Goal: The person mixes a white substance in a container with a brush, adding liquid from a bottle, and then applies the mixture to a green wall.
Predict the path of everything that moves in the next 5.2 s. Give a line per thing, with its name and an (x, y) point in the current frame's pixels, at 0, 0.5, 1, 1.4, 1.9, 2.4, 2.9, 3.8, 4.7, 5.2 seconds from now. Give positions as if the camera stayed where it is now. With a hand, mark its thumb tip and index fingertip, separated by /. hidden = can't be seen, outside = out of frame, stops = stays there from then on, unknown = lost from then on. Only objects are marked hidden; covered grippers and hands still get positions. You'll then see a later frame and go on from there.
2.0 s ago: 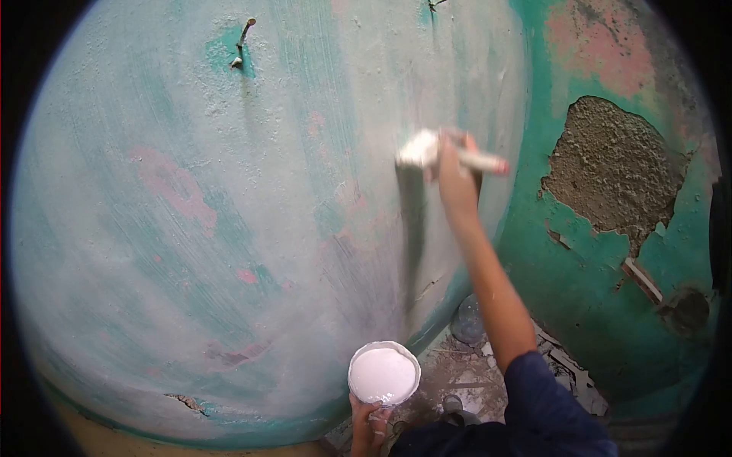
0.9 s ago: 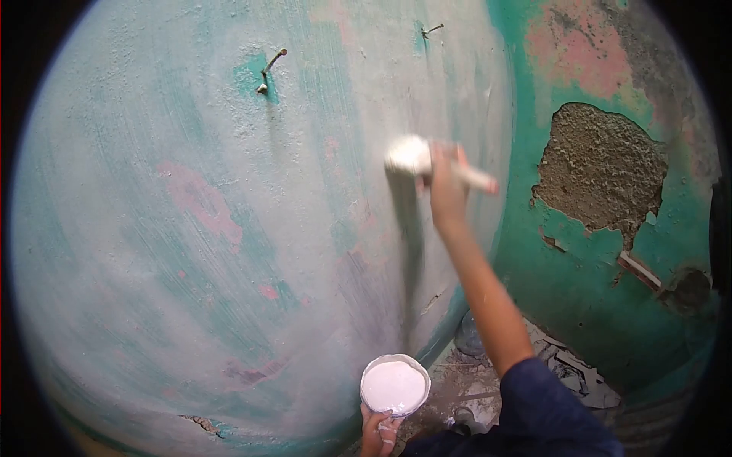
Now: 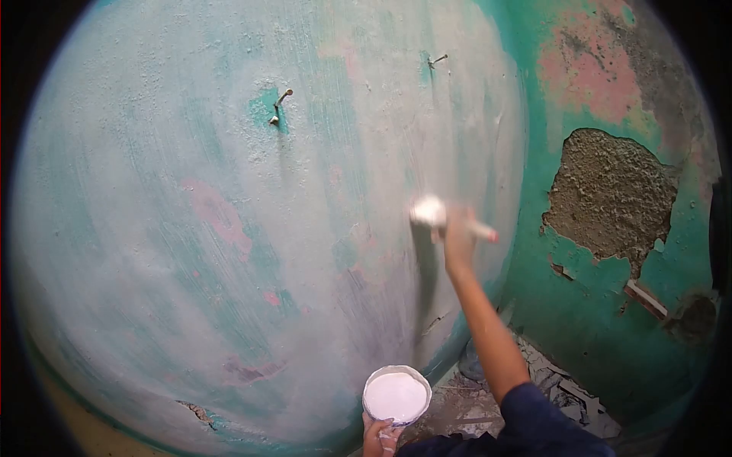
wide paintbrush with red-tipped handle: (450, 219) (430, 81) (439, 279) (423, 145) (432, 320) (412, 210) (401, 244) (376, 206) (349, 201) (390, 359)
round white paint container: (397, 396) (394, 399) (386, 403) (383, 409) (369, 425) (365, 426) (360, 429) (358, 430) (355, 431) (347, 434)
left hand: (391, 421)/(382, 405) (390, 422)/(379, 408) (383, 425)/(375, 412) (373, 435)/(365, 414) (359, 449)/(352, 430) (352, 450)/(346, 430) (348, 454)/(343, 431) (348, 453)/(340, 430) (347, 456)/(337, 434) (338, 456)/(329, 437)
right hand: (451, 208)/(448, 209) (427, 76)/(425, 82) (441, 263)/(441, 263) (421, 140)/(417, 144) (434, 305)/(433, 305) (414, 209)/(411, 198) (397, 233)/(396, 236) (367, 196)/(368, 200) (344, 197)/(342, 194) (390, 349)/(389, 347)

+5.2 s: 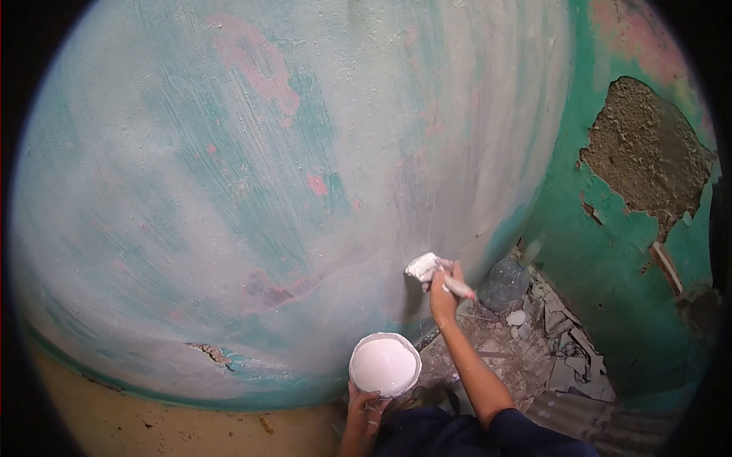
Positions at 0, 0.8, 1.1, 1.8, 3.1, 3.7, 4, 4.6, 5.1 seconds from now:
wide paintbrush with red-tipped handle: (438, 275) (427, 298) (453, 232) (451, 250) (466, 248) (486, 155) (453, 262) (431, 231) (436, 300)
round white paint container: (384, 366) (383, 367) (387, 365) (395, 365) (400, 367) (401, 366) (399, 371) (389, 373) (381, 369)
left hand: (375, 395)/(363, 370) (374, 396)/(363, 373) (377, 396)/(366, 371) (383, 395)/(372, 370) (388, 396)/(379, 372) (390, 395)/(380, 371) (388, 398)/(377, 374) (379, 402)/(369, 378) (372, 400)/(360, 375)
right hand: (439, 263)/(436, 261) (429, 292)/(430, 288) (453, 229)/(454, 215) (448, 247)/(454, 238) (470, 243)/(476, 240) (486, 148)/(491, 144) (456, 258)/(458, 254) (428, 231)/(439, 217) (434, 294)/(439, 291)

